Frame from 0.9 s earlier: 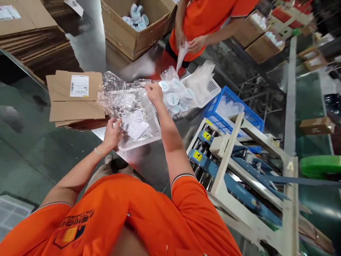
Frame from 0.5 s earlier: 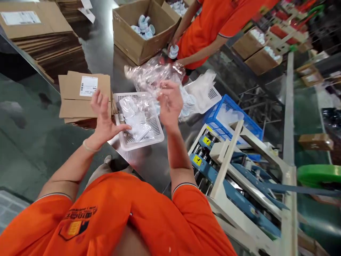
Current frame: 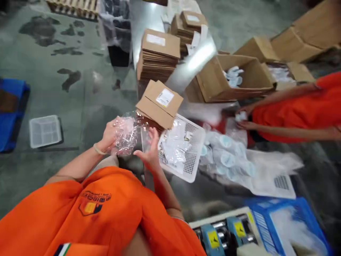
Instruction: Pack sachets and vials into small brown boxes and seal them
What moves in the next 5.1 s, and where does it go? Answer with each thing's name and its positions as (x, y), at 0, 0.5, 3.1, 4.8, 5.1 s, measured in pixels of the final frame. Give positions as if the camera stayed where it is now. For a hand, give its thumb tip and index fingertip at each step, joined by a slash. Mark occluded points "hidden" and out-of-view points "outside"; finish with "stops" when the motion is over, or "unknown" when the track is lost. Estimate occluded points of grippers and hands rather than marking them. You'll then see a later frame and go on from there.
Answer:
clear plastic bag: (126, 134) (80, 99) hidden hidden hidden
white perforated basket of sachets: (180, 147) (180, 147) (180, 147) (189, 122) (189, 122)
left hand: (129, 129)/(125, 127) (80, 101)/(76, 104) (119, 24)/(124, 29) (146, 102)/(144, 98) (147, 104)/(144, 100)
right hand: (133, 149)/(146, 130) (78, 89)/(82, 93) (110, 38)/(112, 39) (177, 133)/(174, 137) (170, 111)/(171, 116)

